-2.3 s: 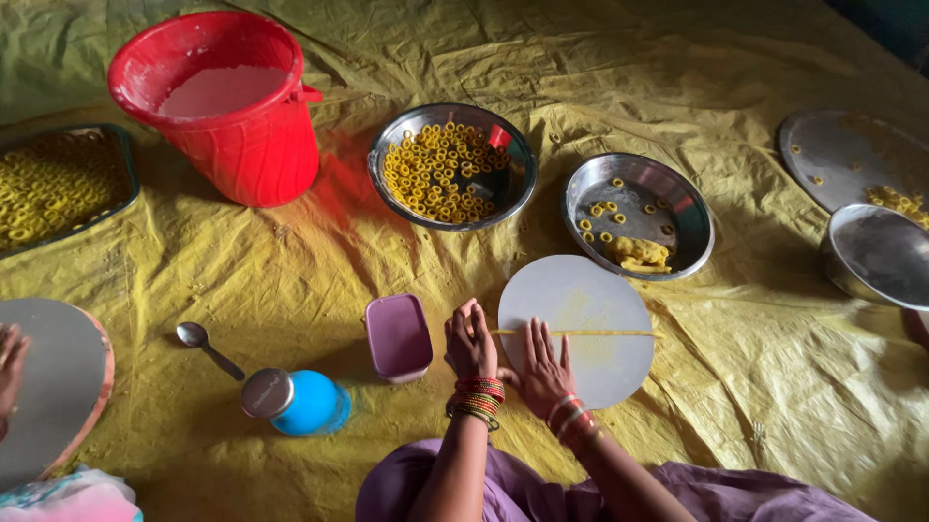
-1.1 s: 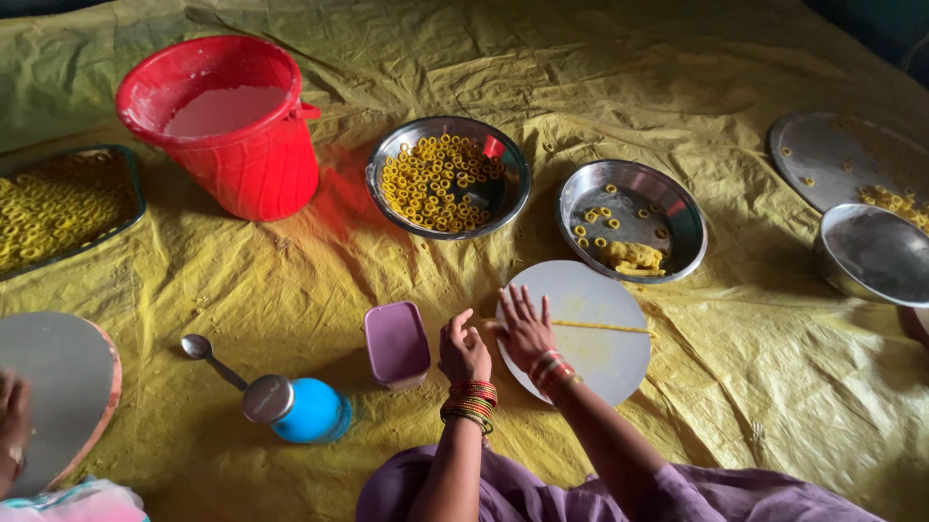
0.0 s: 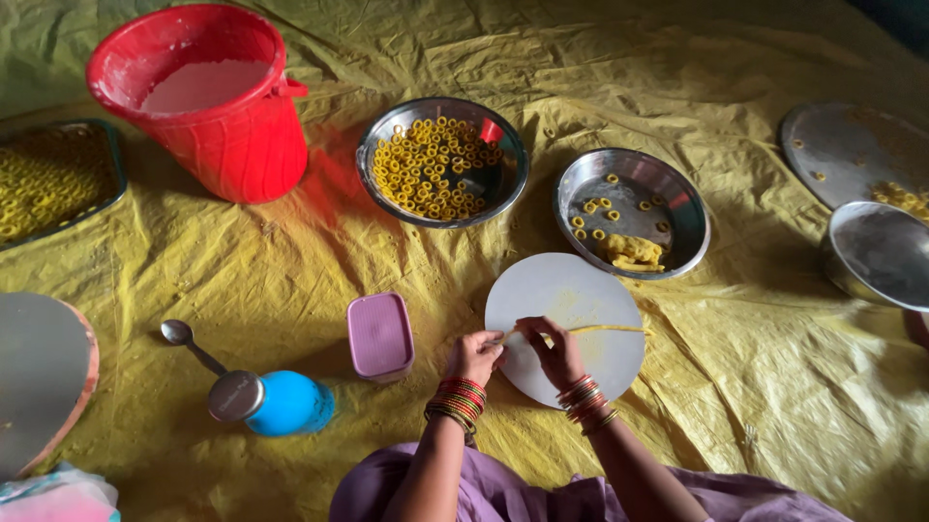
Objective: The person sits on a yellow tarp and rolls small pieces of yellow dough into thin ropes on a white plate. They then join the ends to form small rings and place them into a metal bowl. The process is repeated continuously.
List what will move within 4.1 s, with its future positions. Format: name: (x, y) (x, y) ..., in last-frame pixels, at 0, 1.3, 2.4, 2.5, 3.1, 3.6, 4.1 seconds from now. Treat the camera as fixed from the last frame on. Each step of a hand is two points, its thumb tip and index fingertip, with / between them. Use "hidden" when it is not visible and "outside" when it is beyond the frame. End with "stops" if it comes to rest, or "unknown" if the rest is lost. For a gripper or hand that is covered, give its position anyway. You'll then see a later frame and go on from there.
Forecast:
left hand: (501, 345)/(505, 335) (505, 326)/(503, 310) (505, 342)/(509, 319) (501, 342)/(508, 318) (499, 349)/(500, 323) (491, 326)/(493, 320) (494, 327)/(491, 316)

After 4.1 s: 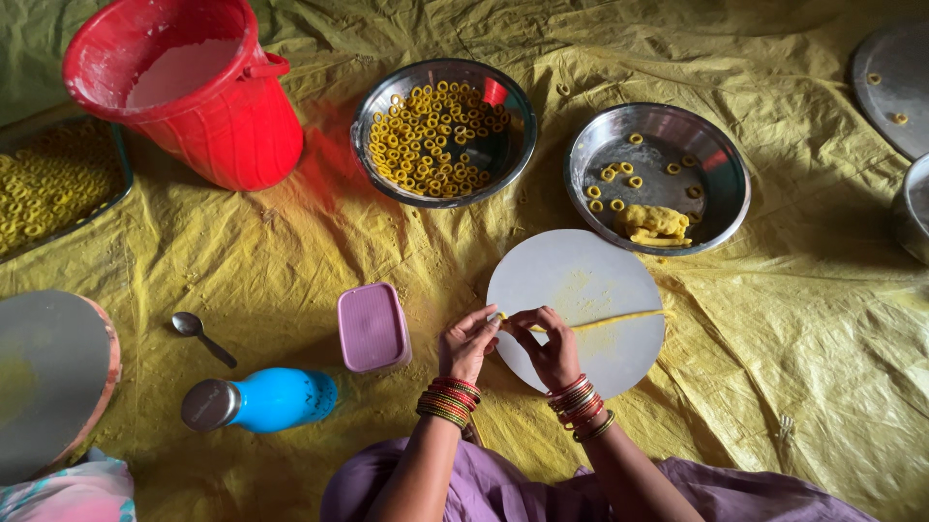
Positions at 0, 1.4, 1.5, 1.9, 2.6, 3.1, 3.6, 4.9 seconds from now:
small yellow dough ring: hidden (518, 326) (518, 324) (517, 322) (514, 325) (616, 196) hidden hidden
left hand: (496, 321)/(494, 309) (509, 327)/(497, 296) (506, 324)/(498, 290) (505, 325)/(498, 298) (500, 317)/(495, 300) (503, 322)/(492, 300) (482, 323)/(478, 307) (501, 355)/(500, 336)
right hand: (514, 331)/(515, 320) (536, 312)/(515, 317) (538, 308)/(515, 321) (534, 318)/(522, 323) (528, 320)/(516, 323) (630, 264)/(611, 249) (509, 344)/(540, 292) (535, 351)/(532, 344)

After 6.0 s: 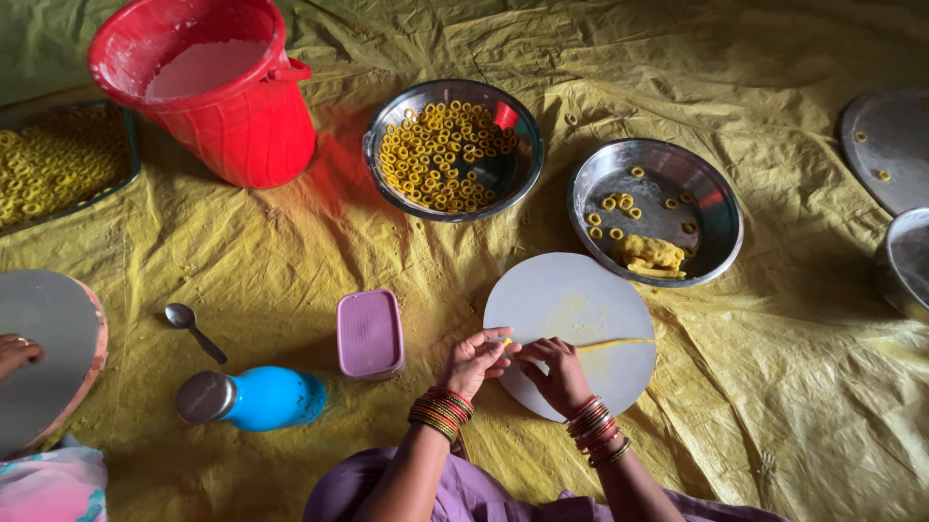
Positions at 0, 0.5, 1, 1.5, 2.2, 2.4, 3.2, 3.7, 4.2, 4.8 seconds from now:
thin yellow dough rope: (584, 347) (585, 345) (581, 343) (580, 344) (581, 342) (587, 340) (592, 339) (597, 339) stops
right hand: (521, 366)/(519, 355) (522, 368)/(519, 349) (525, 364)/(521, 354) (525, 369)/(518, 356) (525, 365)/(520, 353) (527, 362)/(521, 350) (526, 352)/(517, 336) (525, 353)/(515, 346) stops

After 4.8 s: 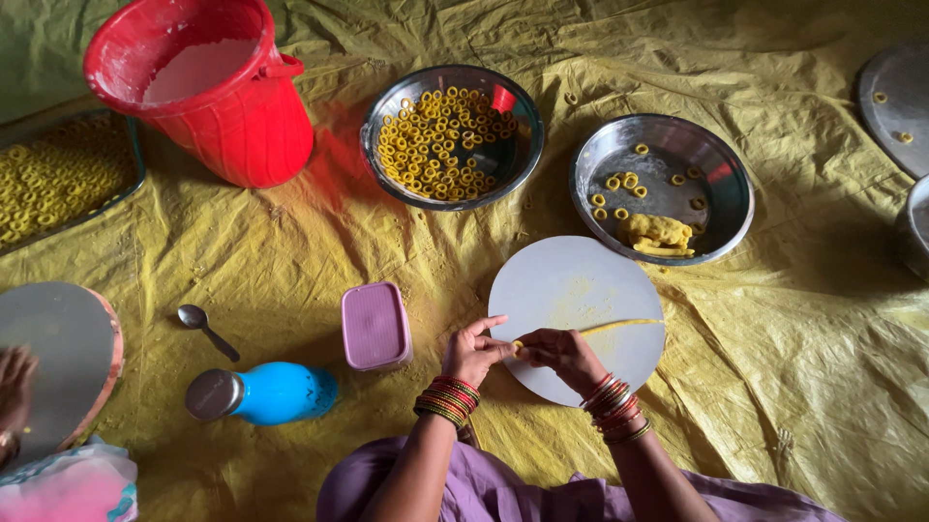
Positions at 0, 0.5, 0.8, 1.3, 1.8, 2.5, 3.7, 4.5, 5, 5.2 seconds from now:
thin yellow dough rope: (592, 329) (597, 328) (597, 328) (597, 328) (597, 328) (569, 351) (585, 353) (585, 353) (585, 353) (583, 342)
left hand: (515, 348)/(506, 318) (511, 343)/(510, 322) (511, 348)/(513, 329) (506, 343)/(503, 327) (495, 337)/(495, 327) (494, 338)/(495, 323) (586, 506)/(568, 476) outside/(600, 503) outside/(579, 504) (530, 389)/(529, 368)
right hand: (528, 353)/(519, 346) (552, 342)/(544, 326) (537, 362)/(523, 352) (542, 360)/(531, 353) (578, 314)/(577, 291) (518, 362)/(515, 349) (598, 399)/(605, 375) (574, 400)/(576, 376) (523, 421)/(536, 367) (515, 387)/(524, 342)

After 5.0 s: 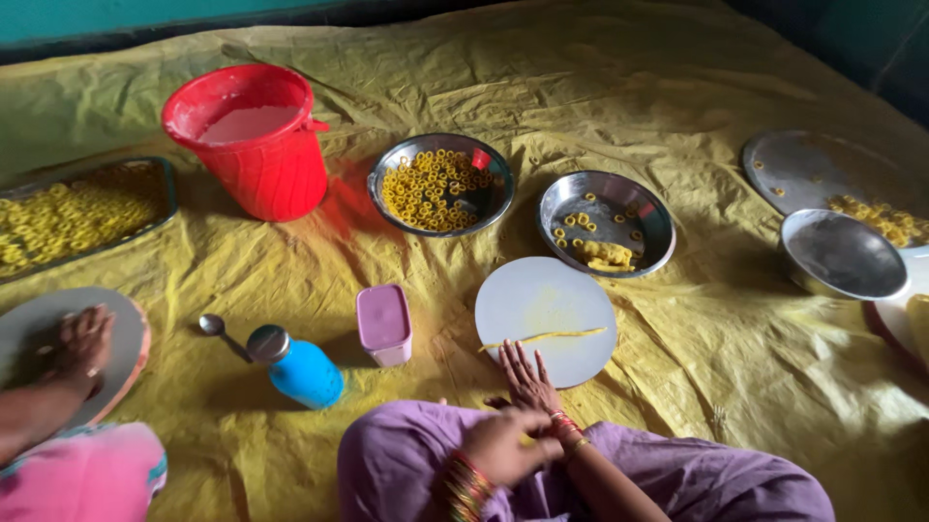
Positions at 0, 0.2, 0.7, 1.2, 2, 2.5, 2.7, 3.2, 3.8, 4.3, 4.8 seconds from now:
thin yellow dough rope: (543, 335) (542, 329) (542, 322) (541, 312) (537, 306) (539, 308) (544, 312) (542, 308) (542, 311) (542, 314) (541, 322)
left hand: (556, 451)/(545, 424) (506, 329)/(504, 319) (471, 308)/(473, 305) (460, 297)/(451, 286) (450, 294)/(446, 286) (450, 294)/(446, 286) (447, 297)/(445, 289) (448, 297)/(444, 290) (453, 297)/(450, 290) (462, 299)/(459, 292) (463, 300)/(461, 294)
right hand: (495, 398)/(505, 349) (487, 373)/(494, 334) (478, 358)/(495, 322) (470, 349)/(489, 311) (469, 319)/(499, 283) (473, 324)/(503, 289) (472, 337)/(507, 301) (473, 324)/(506, 288) (488, 320)/(515, 284) (489, 336)/(518, 296) (489, 358)/(521, 316)

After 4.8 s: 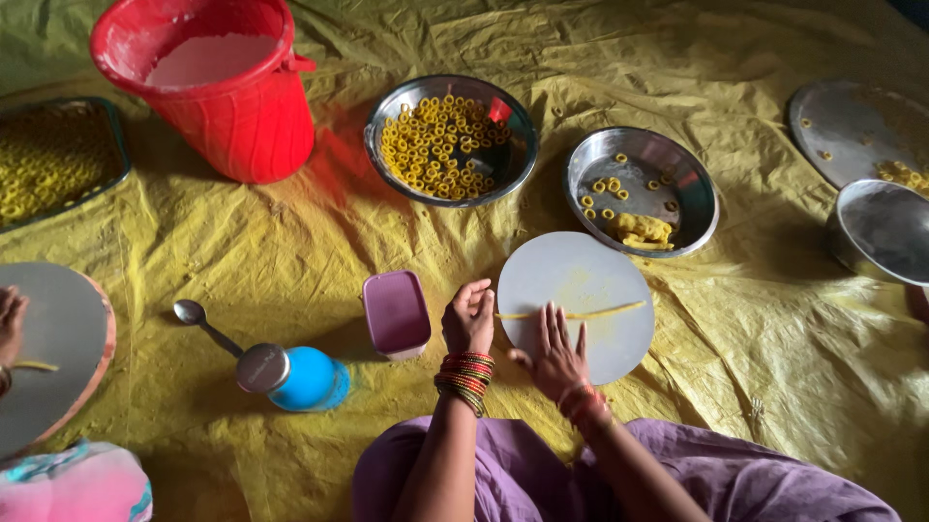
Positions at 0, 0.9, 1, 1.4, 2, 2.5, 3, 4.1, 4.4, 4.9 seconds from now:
thin yellow dough rope: (570, 316) (571, 298) (570, 298) (569, 295) (574, 316) (574, 317) (576, 309) (578, 318) (580, 319) (580, 278)
right hand: (512, 354)/(548, 308) (532, 299)/(568, 263) (533, 308)/(570, 272) (535, 311)/(571, 272) (526, 367)/(559, 313) (519, 359)/(558, 313) (510, 329)/(546, 290) (519, 338)/(530, 308) (507, 330)/(507, 321) (592, 232)/(591, 216)

